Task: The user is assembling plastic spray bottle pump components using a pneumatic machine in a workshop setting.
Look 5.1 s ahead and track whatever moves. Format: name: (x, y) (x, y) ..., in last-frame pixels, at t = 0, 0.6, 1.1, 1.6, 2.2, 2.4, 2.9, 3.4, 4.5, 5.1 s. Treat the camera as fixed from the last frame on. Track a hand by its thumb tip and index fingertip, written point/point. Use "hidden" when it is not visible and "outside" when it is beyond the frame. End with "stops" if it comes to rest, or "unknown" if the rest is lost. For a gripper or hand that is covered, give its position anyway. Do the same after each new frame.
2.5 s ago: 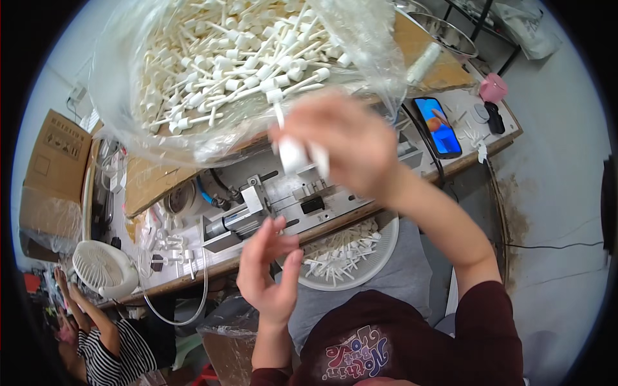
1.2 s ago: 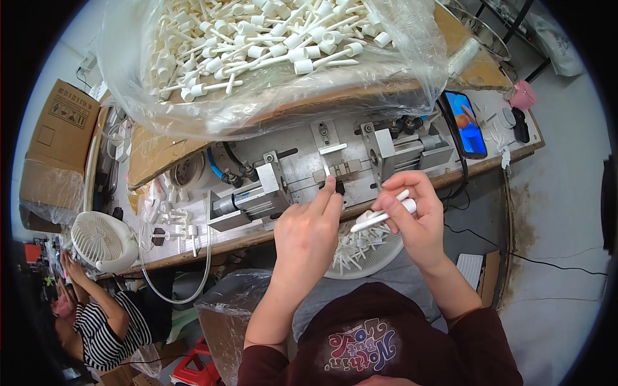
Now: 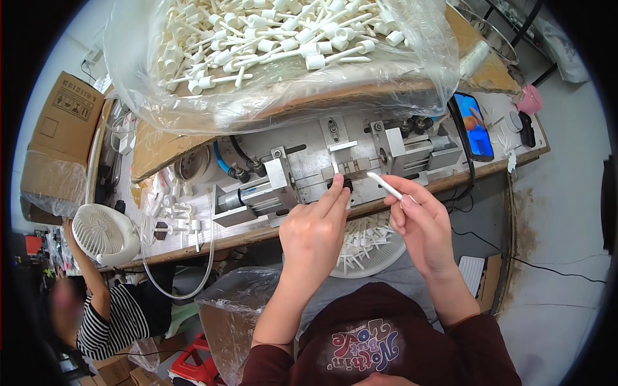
white plastic pump stem: (337, 174) (341, 186) hidden hidden hidden hidden hidden hidden hidden hidden
white plastic pump stem: (390, 189) (374, 198) (380, 215) (379, 226) (370, 239) (359, 242) (351, 238) (336, 178) (338, 181) hidden
white plastic pump stem: hidden hidden hidden hidden hidden hidden hidden hidden (314, 49) (336, 187)
left hand: (343, 211)/(344, 194) (371, 237)/(371, 216) (380, 252)/(383, 232) (373, 261)/(379, 241) (364, 269)/(369, 251) (357, 273)/(359, 256) (349, 266)/(350, 248) (339, 211)/(343, 194) (352, 227)/(347, 194) (342, 215)/(338, 197)
right hand: (404, 198)/(386, 177) (380, 239)/(383, 195) unknown

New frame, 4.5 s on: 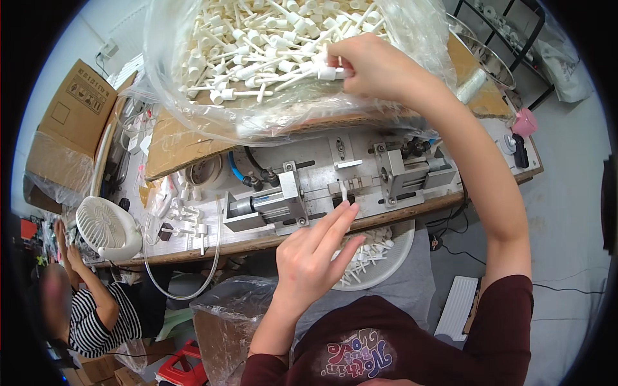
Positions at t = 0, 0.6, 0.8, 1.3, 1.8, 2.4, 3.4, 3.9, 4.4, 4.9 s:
white plastic pump stem: (330, 73) (342, 201) (343, 194) (343, 189) hidden hidden hidden hidden hidden hidden
white plastic pump stem: hidden (375, 137) (386, 162) (391, 211) (342, 200) (343, 187) hidden hidden hidden hidden
white plastic pump stem: hidden (360, 78) (360, 78) (360, 78) (360, 78) (366, 113) (343, 186) hidden hidden hidden
white plastic pump stem: hidden (313, 85) (313, 85) (313, 85) (313, 85) (313, 85) (320, 84) (337, 198) (343, 187) (343, 198)
white plastic pump stem: hidden hidden hidden hidden hidden hidden hidden hidden (345, 68) (392, 69)
left hand: (354, 238)/(353, 207) (345, 227)/(344, 210) (351, 227)/(348, 212) (351, 224)/(349, 207) (352, 229)/(346, 210) (349, 224)/(348, 207) (333, 92)/(311, 83) (341, 227)/(340, 205) (348, 223)/(349, 208) (354, 222)/(346, 196)
right hand: (354, 75)/(341, 66) (387, 177)/(381, 161) (404, 172)/(404, 155) (396, 174)/(399, 183) (364, 89)/(376, 76) (365, 138)/(369, 115) (356, 226)/(352, 215) (335, 67)/(337, 51) (346, 77)/(347, 65) (389, 73)/(378, 75)

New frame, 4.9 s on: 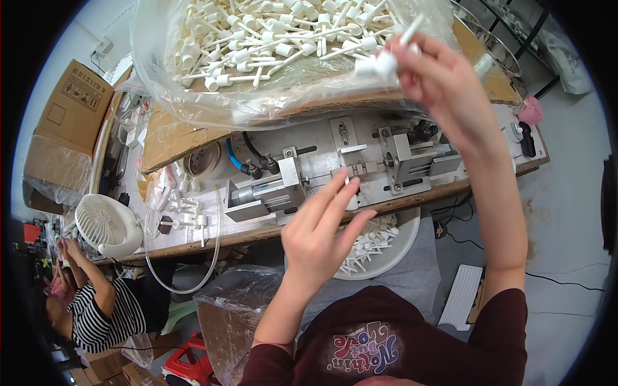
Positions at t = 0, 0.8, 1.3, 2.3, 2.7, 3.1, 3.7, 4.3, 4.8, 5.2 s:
white plastic pump stem: (398, 48) (347, 173) (348, 176) hidden hidden hidden hidden hidden hidden hidden
white plastic pump stem: (370, 68) (391, 197) (392, 204) (356, 228) (325, 225) (233, 237) (206, 224) hidden hidden hidden
white plastic pump stem: hidden (416, 187) (417, 191) (387, 179) (351, 192) (346, 172) (351, 225) hidden hidden hidden
left hand: (360, 210)/(351, 183) (357, 213)/(356, 196) (365, 219)/(365, 193) (357, 248)/(353, 230) (335, 247)/(322, 223) (239, 241)/(231, 225) (211, 222)/(207, 223) (253, 234)/(233, 216) (310, 253)/(301, 241) (312, 225)/(299, 198)
right hand: (395, 52)/(383, 55) (405, 196)/(401, 182) (404, 199)/(399, 189) (385, 198)/(380, 168) (362, 220)/(360, 205) (365, 213)/(360, 202) (360, 249)/(359, 236) (361, 104)/(362, 90) (375, 60)/(371, 49) (355, 146)/(346, 127)

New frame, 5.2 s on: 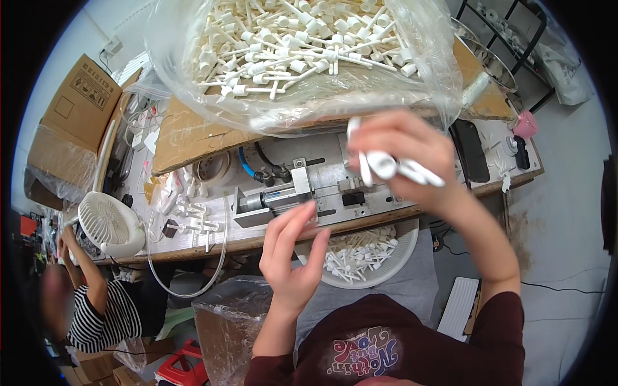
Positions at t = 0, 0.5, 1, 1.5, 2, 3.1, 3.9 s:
white plastic pump stem: (361, 154) (348, 209) (353, 187) (355, 198) hidden hidden hidden
white plastic pump stem: (383, 166) (386, 208) (394, 196) (382, 219) (352, 186) hidden hidden
white plastic pump stem: (421, 172) (426, 192) (429, 225) (401, 250) (402, 220) (353, 189) (356, 194)
white plastic pump stem: (408, 173) (403, 212) (404, 205) (397, 218) (427, 234) (414, 219) (389, 210)
left hand: (319, 232)/(310, 205) (353, 238)/(350, 218) (356, 220)/(357, 204) (381, 247)/(379, 222) (358, 221)/(360, 205) (360, 226)/(359, 206) (376, 245)/(378, 224)
right hand: (363, 158)/(356, 141) (387, 203)/(385, 197) (395, 219)/(399, 202) (382, 234)/(376, 209) (389, 230)/(389, 222) (415, 202)/(403, 235) (388, 199)/(377, 206)

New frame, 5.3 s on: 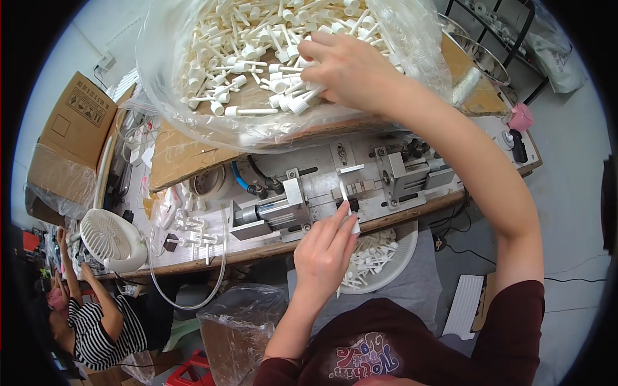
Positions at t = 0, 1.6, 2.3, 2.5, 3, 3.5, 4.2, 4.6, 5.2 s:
white plastic pump stem: hidden (343, 190) (348, 221) (349, 233) hidden hidden hidden hidden hidden
white plastic pump stem: hidden hidden (204, 132) (299, 181) (346, 196) (343, 193) hidden hidden hidden
white plastic pump stem: hidden hidden hidden hidden hidden (402, 147) (507, 167) (398, 250) (365, 258)
left hand: (352, 234)/(352, 218) (291, 106)/(298, 98) (224, 156)/(211, 150) (310, 215)/(303, 191) (356, 234)/(354, 217) (350, 229)/(351, 211) (351, 265)/(358, 242) (386, 250)/(388, 232) (355, 236)/(348, 259)
right hand: (324, 80)/(317, 79) (359, 231)/(357, 221) (322, 179)/(324, 168) (271, 82)/(265, 74) (260, 78)/(252, 73) (399, 153)/(400, 144) (502, 163)/(502, 162) (398, 253)/(399, 244) (373, 263)/(373, 256)

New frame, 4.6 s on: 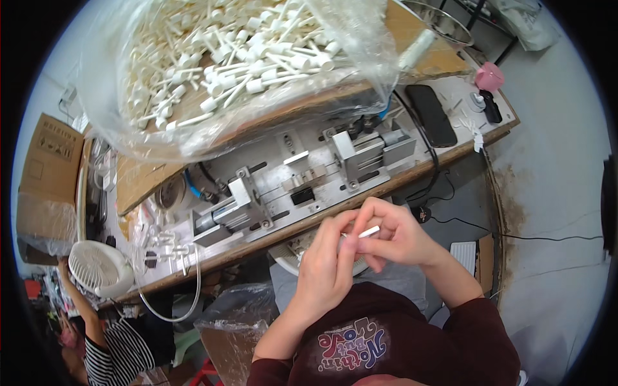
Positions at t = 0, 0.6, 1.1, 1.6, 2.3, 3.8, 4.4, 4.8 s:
white plastic pump stem: (361, 234) (327, 247) (315, 213) (302, 186) (298, 182) hidden hidden hidden
white plastic pump stem: hidden hidden hidden (287, 59) (300, 78) (302, 193) (300, 178) hidden
bunch of white pump stems: hidden hidden hidden hidden hidden (272, 60) (288, 40) (317, 162)
left hand: (348, 236)/(348, 217) (314, 226)/(312, 250) (307, 238)/(304, 214) (316, 220)/(312, 204) (314, 217)/(308, 201) (312, 227)/(309, 204) (316, 217)/(312, 201) (312, 214)/(294, 185)
right hand: (362, 238)/(362, 228) (336, 252)/(335, 244) (323, 198)/(318, 186) (289, 62)/(294, 55) (304, 102)/(295, 82) (286, 74)/(283, 54) (285, 46)/(286, 41) (302, 151)/(299, 161)

